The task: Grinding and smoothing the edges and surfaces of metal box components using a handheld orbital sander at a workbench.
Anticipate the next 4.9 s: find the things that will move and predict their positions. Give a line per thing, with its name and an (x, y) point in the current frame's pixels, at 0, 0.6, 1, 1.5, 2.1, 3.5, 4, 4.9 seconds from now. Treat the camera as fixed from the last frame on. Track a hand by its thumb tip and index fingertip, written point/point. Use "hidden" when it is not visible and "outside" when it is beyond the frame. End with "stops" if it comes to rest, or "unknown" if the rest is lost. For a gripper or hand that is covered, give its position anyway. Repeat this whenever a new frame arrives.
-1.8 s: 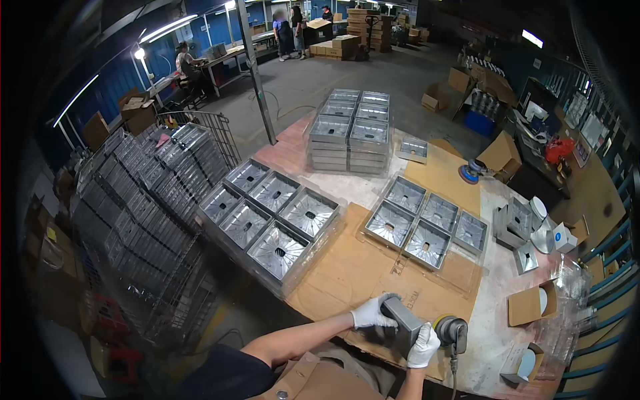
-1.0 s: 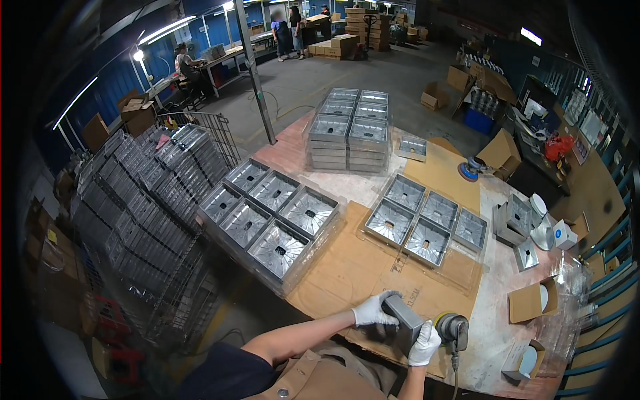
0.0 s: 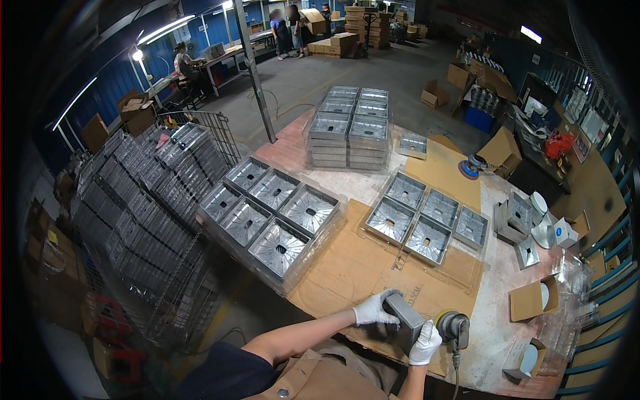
orbital sander with yellow pad: (453, 326) (453, 326) (453, 326) (453, 326) (453, 326) (453, 326) (453, 323) (411, 356)
right hand: (430, 321)/(421, 332) (428, 319)/(421, 331) (385, 323)/(393, 329) (368, 329)/(380, 331) (368, 329)/(379, 330) (389, 328)/(397, 327) (446, 332)/(475, 318) (407, 369)/(416, 346)

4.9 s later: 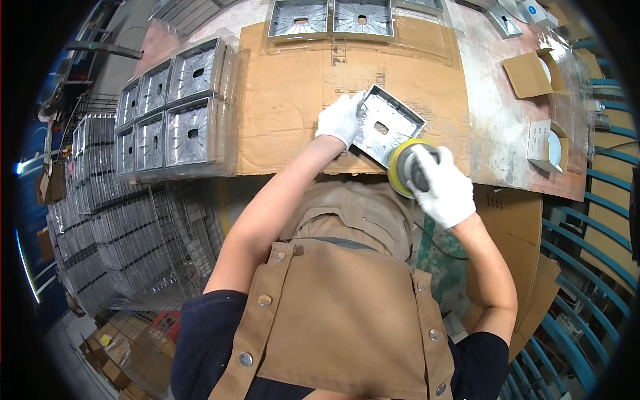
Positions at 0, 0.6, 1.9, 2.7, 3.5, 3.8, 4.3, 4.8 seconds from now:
orbital sander with yellow pad: (416, 168) (451, 115) (438, 150) (394, 170) (452, 156) (413, 169) (448, 120) (455, 135)
left hand: (365, 110)/(364, 97) (370, 108)/(370, 97) (356, 107)/(363, 89) (363, 108)/(370, 96) (386, 94)/(383, 71) (372, 110)/(372, 96) (374, 112)/(374, 100) (370, 106)/(371, 98)
right hand: (419, 184)/(416, 150) (448, 125)/(456, 96) (437, 158)/(444, 131) (399, 187)/(390, 154) (450, 163)/(469, 133) (421, 190)/(416, 156) (451, 127)/(456, 100) (451, 131)/(475, 111)

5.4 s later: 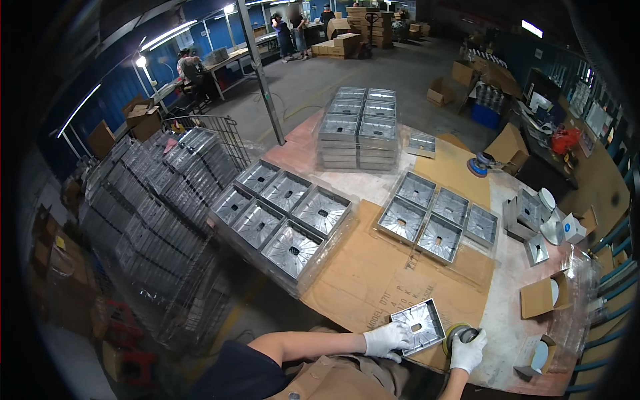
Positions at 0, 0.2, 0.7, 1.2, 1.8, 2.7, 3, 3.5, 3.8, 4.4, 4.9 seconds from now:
square silver metal box: (417, 327) (417, 327) (422, 324) (427, 314) (426, 329) (425, 328) (424, 330) (407, 330) (436, 332) (405, 328) (419, 329)
orbital sander with yellow pad: (461, 338) (461, 338) (461, 339) (460, 339) (462, 337) (469, 343) (468, 332) (427, 324) (402, 319) (435, 325) (466, 336)
left hand: (399, 360)/(408, 347) (398, 356)/(403, 350) (411, 352)/(416, 347) (428, 337)/(425, 316) (419, 342)/(411, 326) (412, 339)/(417, 323) (409, 341)/(414, 325) (408, 337)/(415, 325) (412, 333)/(419, 323) (406, 339)/(413, 326) (404, 340)/(411, 325)
right hand: (459, 338)/(482, 329) (458, 338)/(481, 330) (459, 337)/(482, 330) (459, 338)/(482, 330) (459, 339)/(482, 330) (466, 341)/(491, 331) (464, 338)/(491, 314) (429, 332)/(440, 309) (395, 333)/(402, 314) (433, 334)/(445, 313) (464, 342)/(484, 318)

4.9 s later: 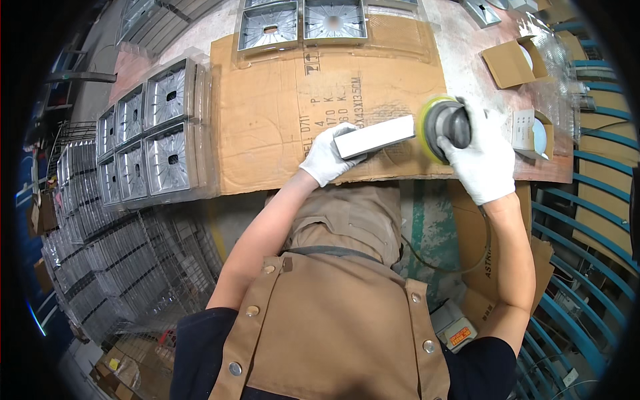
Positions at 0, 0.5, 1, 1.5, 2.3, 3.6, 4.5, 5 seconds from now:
square silver metal box: (375, 137) (376, 137) (379, 138) (372, 141) (362, 142) (379, 136) (382, 140) (383, 132)
orbital sander with yellow pad: (446, 129) (434, 121) (439, 119) (405, 132) (392, 136) (453, 135) (446, 139) (356, 142)
left hand: (365, 160)/(362, 137) (369, 160)/(365, 136) (370, 158)/(365, 136) (368, 159)/(365, 136) (371, 154)/(366, 137) (372, 160)/(360, 124) (363, 151)/(359, 140) (364, 150)/(361, 130)
right hand: (447, 138)/(460, 98) (439, 129)/(441, 89) (442, 125)/(446, 86) (416, 148)/(411, 108) (403, 149)/(401, 108) (454, 146)/(483, 102) (444, 152)/(473, 106) (369, 160)/(357, 119)

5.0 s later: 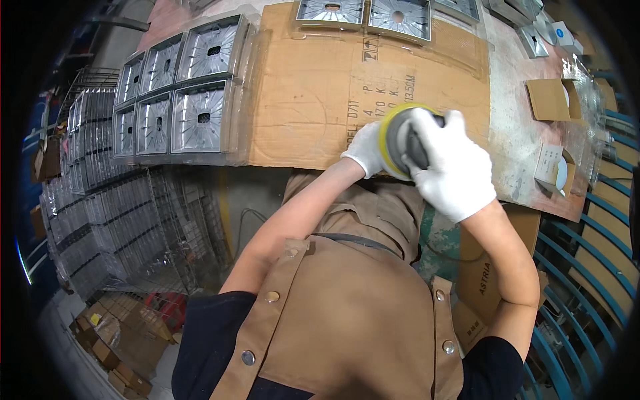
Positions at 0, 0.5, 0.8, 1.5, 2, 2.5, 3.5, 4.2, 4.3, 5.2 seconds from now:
square silver metal box: (427, 136) (430, 128) (442, 126) (436, 128) (447, 125) (446, 126) hidden (397, 143) (396, 143) (413, 140)
orbital sander with yellow pad: (411, 141) (413, 164) (411, 158) (414, 164) (412, 154) (416, 158) (414, 150) (429, 141) (428, 134) (423, 138)
left hand: (403, 149)/(404, 128) (408, 141)/(407, 132) (405, 139)/(406, 133) (408, 140)/(408, 133) (406, 144)/(407, 133) (406, 145)/(408, 132) (408, 145)/(408, 135) (405, 148)/(406, 139) stops
right hand: (419, 162)/(417, 120) (420, 190)/(420, 146) (419, 182)/(416, 137) (421, 184)/(415, 142) (421, 176)/(418, 135) (423, 176)/(422, 134) (423, 170)/(424, 129) (436, 145)/(445, 107) (435, 132)/(440, 101) (432, 151)/(438, 114)

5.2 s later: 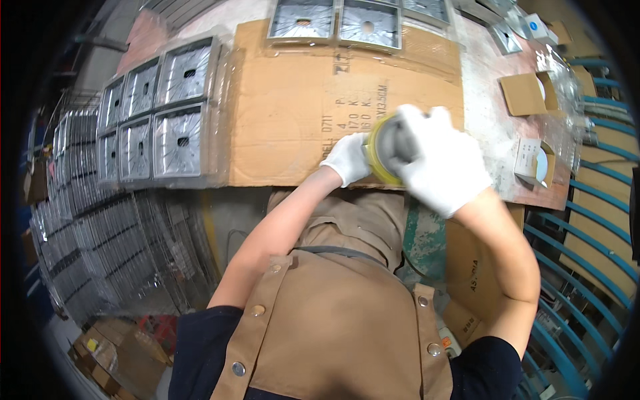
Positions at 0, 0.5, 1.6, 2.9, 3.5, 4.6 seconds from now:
square silver metal box: (388, 148) (396, 146) (391, 145) (400, 140) (372, 149) (389, 142)
orbital sander with yellow pad: (394, 148) (475, 134) (444, 152) (456, 175) (417, 134) (443, 122)
right hand: (404, 160)/(408, 123) (476, 131)/(488, 107) (448, 168)/(460, 136) (459, 182)/(482, 147) (420, 148)/(430, 114) (442, 125)/(456, 96)

